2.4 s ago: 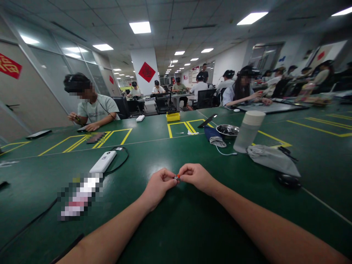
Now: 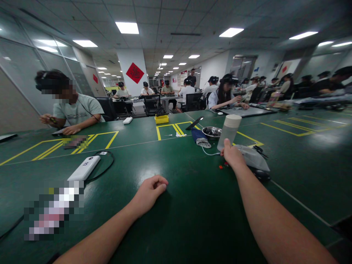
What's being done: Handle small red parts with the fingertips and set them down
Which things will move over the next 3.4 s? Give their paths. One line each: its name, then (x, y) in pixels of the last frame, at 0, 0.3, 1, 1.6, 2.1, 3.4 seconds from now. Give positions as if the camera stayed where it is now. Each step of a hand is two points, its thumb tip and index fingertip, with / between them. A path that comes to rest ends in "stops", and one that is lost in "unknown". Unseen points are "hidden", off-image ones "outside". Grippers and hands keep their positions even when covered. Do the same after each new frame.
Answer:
small red plastic piece: (221, 167) (221, 167) (179, 185) (170, 184) (163, 184) (163, 183)
small red plastic piece: (227, 164) (227, 164) (176, 180) hidden hidden hidden
small black and silver part: hidden (227, 161) (179, 178) hidden hidden hidden
left hand: (165, 186)/(167, 186) (166, 186)/(167, 187) (162, 182)/(164, 177) (167, 193)/(168, 193) (161, 186)/(167, 183) (161, 182)/(164, 181)
right hand: (227, 140)/(221, 152) (235, 139)/(222, 150) (188, 153)/(173, 165) (176, 186)/(174, 185) (172, 187)/(168, 185) (169, 183)/(164, 182)

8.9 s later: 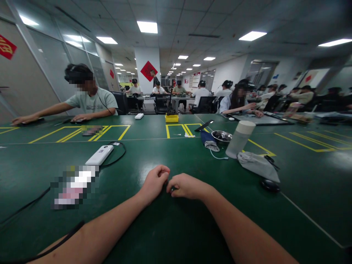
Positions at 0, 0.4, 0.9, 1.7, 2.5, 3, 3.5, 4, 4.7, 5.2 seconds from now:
small black and silver part: (172, 190) (175, 171) stops
right hand: (174, 196)/(168, 194) (177, 176)/(175, 173) (173, 173)/(171, 168) (175, 174)/(171, 170) stops

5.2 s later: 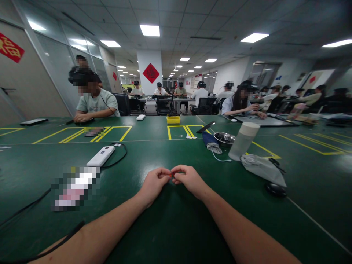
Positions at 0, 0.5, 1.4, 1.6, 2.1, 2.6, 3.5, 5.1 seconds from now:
small red plastic piece: (170, 176) (170, 175) hidden hidden hidden (170, 175) hidden (215, 160)
left hand: (171, 178)/(172, 175) (170, 179)/(171, 175) (169, 176)/(171, 174) (170, 178)/(171, 175) (171, 177)/(171, 175) (171, 178)/(171, 174) (172, 179)/(171, 174) (175, 183)/(176, 185)
right hand: (175, 177)/(171, 173) (175, 179)/(172, 175) (175, 177)/(175, 172) (175, 178)/(175, 171) (175, 178)/(174, 173) (175, 177)/(172, 172) (173, 179)/(170, 172) (244, 155)/(236, 156)

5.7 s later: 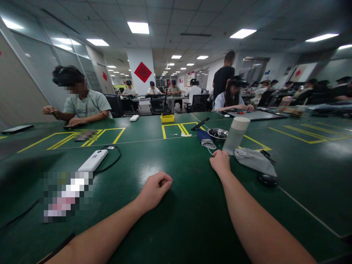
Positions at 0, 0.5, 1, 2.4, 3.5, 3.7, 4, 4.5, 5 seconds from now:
left hand: (170, 183)/(172, 184) (168, 180)/(171, 181) (166, 186)/(169, 182) (164, 175)/(167, 173) (164, 177)/(167, 175) stops
right hand: (214, 159)/(213, 156) (182, 166)/(181, 168) (182, 172)/(175, 169) (168, 175)/(167, 171) (170, 176)/(167, 173) stops

